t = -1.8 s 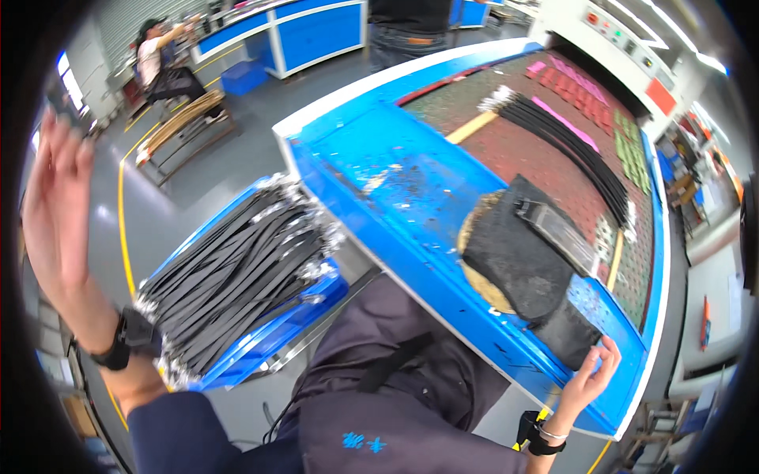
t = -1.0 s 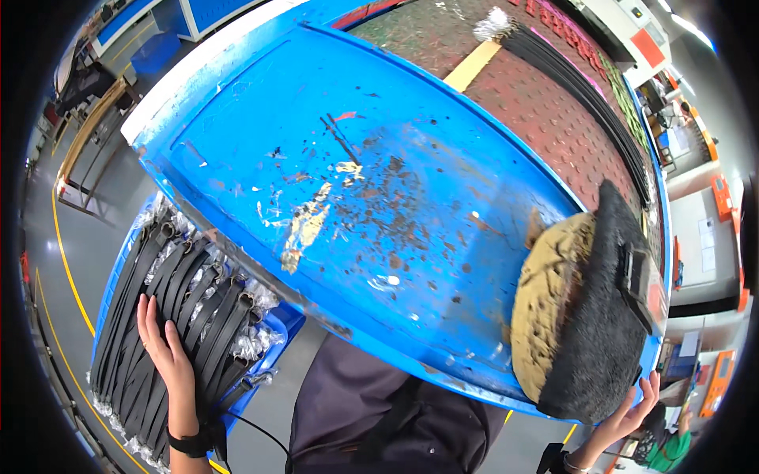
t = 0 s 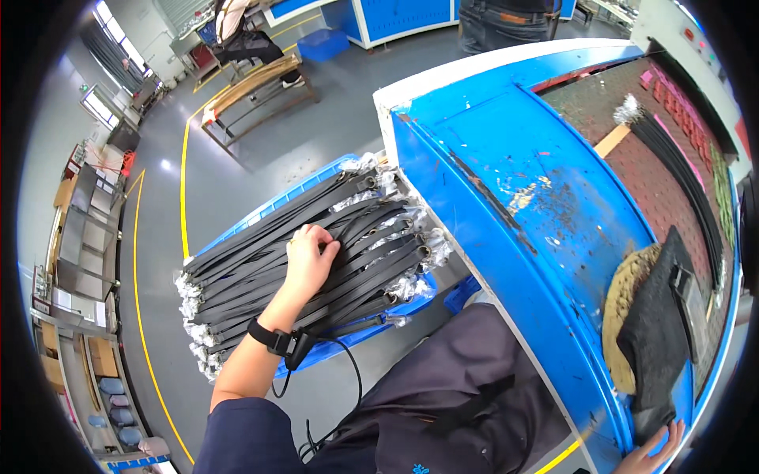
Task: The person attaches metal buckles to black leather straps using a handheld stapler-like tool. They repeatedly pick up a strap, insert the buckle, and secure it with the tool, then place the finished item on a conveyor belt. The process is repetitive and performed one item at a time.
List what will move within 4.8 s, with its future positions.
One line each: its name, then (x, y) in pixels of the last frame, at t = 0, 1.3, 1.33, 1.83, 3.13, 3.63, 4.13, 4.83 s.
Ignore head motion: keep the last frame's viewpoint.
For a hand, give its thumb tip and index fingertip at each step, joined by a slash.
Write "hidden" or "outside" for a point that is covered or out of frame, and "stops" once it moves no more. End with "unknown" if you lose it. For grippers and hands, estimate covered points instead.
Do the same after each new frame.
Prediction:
black leather strap with metal clasps: (318, 237) (582, 471) (581, 469) (560, 428) (576, 457) (584, 459) outside outside
left hand: (332, 245)/(326, 241) (469, 411)/(487, 399) (473, 410)/(493, 398) (503, 454)/(523, 450) (489, 437)/(493, 430) (500, 423)/(515, 418) (495, 410)/(520, 417) (497, 409)/(525, 423)

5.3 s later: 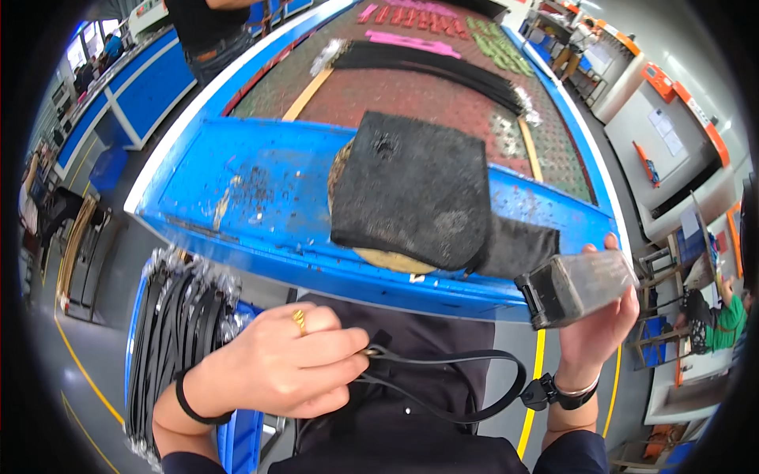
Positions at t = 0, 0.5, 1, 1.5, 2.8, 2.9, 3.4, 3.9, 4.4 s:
black leather strap with metal clasps: (521, 373) (409, 369) (407, 372) (403, 372) (408, 374) (406, 375) (420, 358) (417, 357) (405, 360)
clear box-shaped handheld applicator tool: (578, 288) (505, 346) (498, 346) (496, 355) (500, 348) (499, 350) (516, 349) (514, 348) (501, 346)
left hand: (339, 372)/(355, 363) (359, 379)/(372, 367) (366, 386)/(378, 370) (360, 389)/(371, 372) (363, 385)/(374, 369) (362, 384)/(373, 369) (357, 387)/(371, 367) (358, 385)/(366, 365) (350, 388)/(362, 364)
right hand: (633, 287)/(609, 237) (558, 370)/(575, 283) (550, 369)/(568, 285) (545, 382)/(574, 296) (555, 366)/(568, 280) (554, 365)/(568, 279) (569, 364)/(583, 289) (568, 369)/(590, 287) (558, 362)/(576, 281)

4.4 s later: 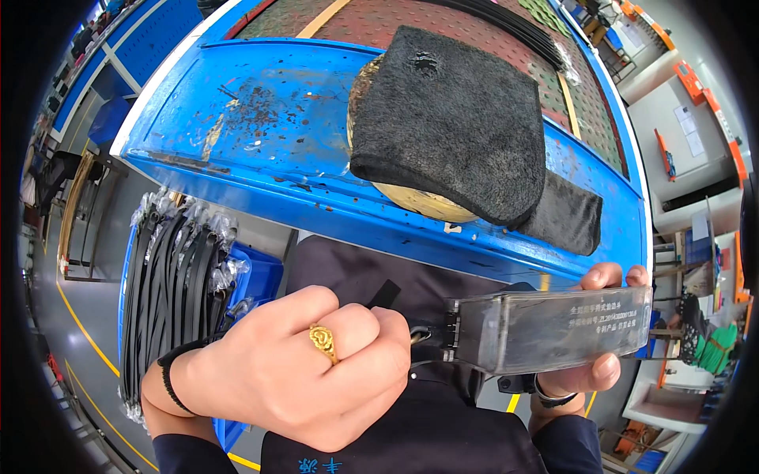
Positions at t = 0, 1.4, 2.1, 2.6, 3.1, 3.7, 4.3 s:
black leather strap with metal clasps: (436, 339) (539, 280) (558, 281) (517, 310) (541, 342) (500, 334) (523, 334)
clear box-shaped handheld applicator tool: (550, 329) (510, 98) stops
left hand: (362, 372)/(381, 343) (364, 355)/(382, 332) (406, 370)/(423, 345) (400, 372)/(419, 351) (352, 364)/(385, 359) (359, 372)/(395, 367) (376, 376)/(394, 361)
right hand: (611, 358)/(628, 262) (579, 272)/(574, 237) (469, 424)/(460, 369) (493, 404)/(469, 329) (597, 233)/(590, 219) (483, 410)/(466, 353) (564, 401)/(511, 341)

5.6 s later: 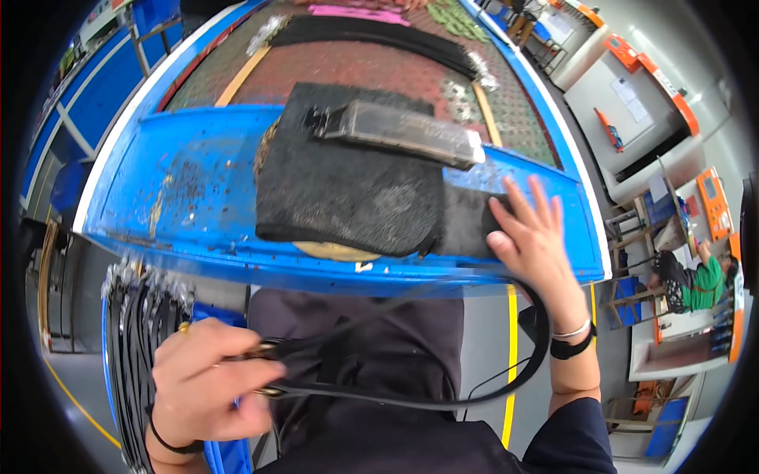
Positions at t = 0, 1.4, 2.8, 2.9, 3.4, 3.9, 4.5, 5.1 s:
black leather strap with metal clasps: (542, 326) (470, 169) (487, 213) (493, 203) (506, 200) (504, 182) (502, 156) outside
clear box-shaped handheld applicator tool: (403, 133) (610, 288) (536, 350) (535, 348) (517, 358) (519, 363) (673, 233) (396, 127)
left hand: (265, 387)/(269, 368) (270, 351)/(283, 331) (326, 368)/(353, 349) (324, 369)/(355, 351) (318, 376)/(356, 361) unknown
right hand: (498, 235)/(503, 207) (660, 316)/(646, 239) (611, 359)/(617, 270) (613, 356)/(616, 264) (597, 365)/(600, 263) (611, 377)/(613, 263) (672, 277)/(660, 216) (459, 157)/(475, 122)

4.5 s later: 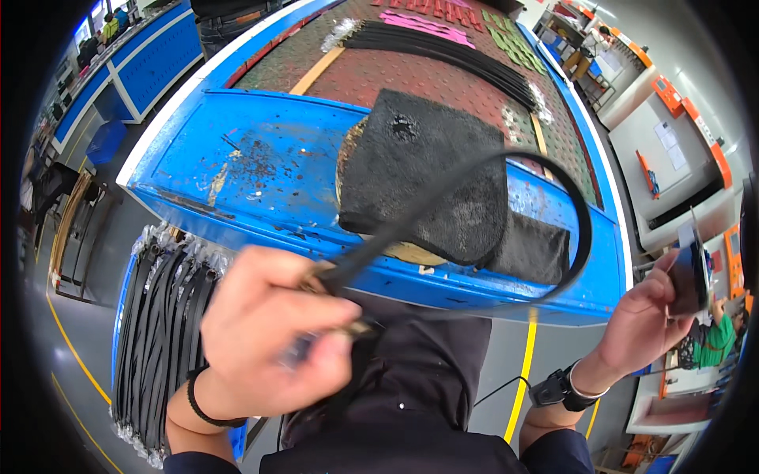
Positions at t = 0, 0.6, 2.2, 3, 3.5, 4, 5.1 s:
black leather strap with metal clasps: (572, 187) outside (582, 53) (539, 85) (589, 227) (578, 233) (574, 226)
clear box-shaped handheld applicator tool: (690, 268) (471, 151) stops
left hand: (327, 327)/(342, 306) (231, 296)/(218, 289) (413, 331)/(431, 337) (382, 324)/(386, 307) (411, 366)/(415, 347) (379, 380)/(392, 359) (374, 378)/(398, 367)
right hand: (687, 312)/(683, 257) (520, 182)/(535, 153) (500, 391)/(504, 343) (563, 289)/(558, 265) (514, 406)/(513, 362) (643, 325)/(638, 280) (493, 430)/(465, 365)

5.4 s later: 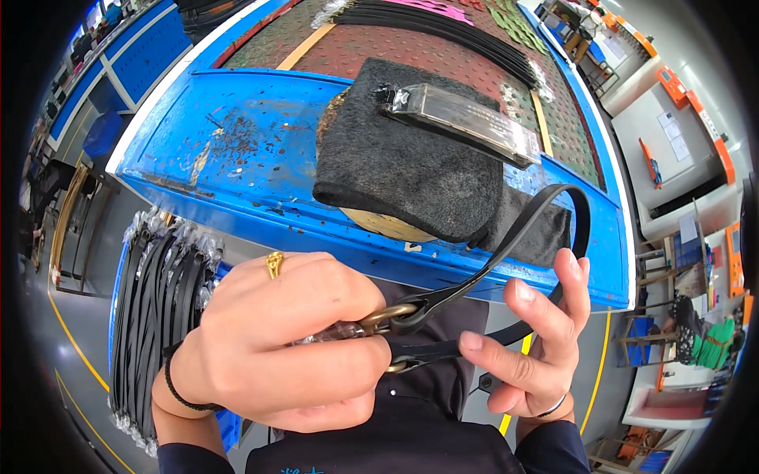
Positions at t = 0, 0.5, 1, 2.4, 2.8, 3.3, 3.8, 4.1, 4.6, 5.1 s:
black leather strap with metal clasps: (576, 196) (649, 193) (692, 192) (615, 271) (510, 341) (402, 303) (471, 337) (484, 397) (488, 408) (483, 408)
clear box-shaped handheld applicator tool: (466, 121) (466, 121) (466, 121) (466, 121) (466, 121) (469, 122) (572, 153) (546, 340) (516, 350) (517, 349)
left hand: (349, 365)/(371, 356) (311, 345)/(300, 324) (308, 314)/(310, 309) (373, 365)/(379, 348) (327, 384)/(330, 370) (284, 371)/(278, 360) (301, 375)/(296, 365) (335, 378)/(338, 363) (357, 392)/(363, 375) (348, 390)/(355, 373)
right hand: (489, 415)/(461, 340) (554, 251)/(562, 229) (551, 265)/(556, 250) (499, 357)/(497, 336) (506, 350)/(508, 284) (517, 154)/(521, 107) (646, 187)/(613, 151) (616, 358)/(616, 273) (587, 378)/(599, 283) (579, 376)/(598, 289)

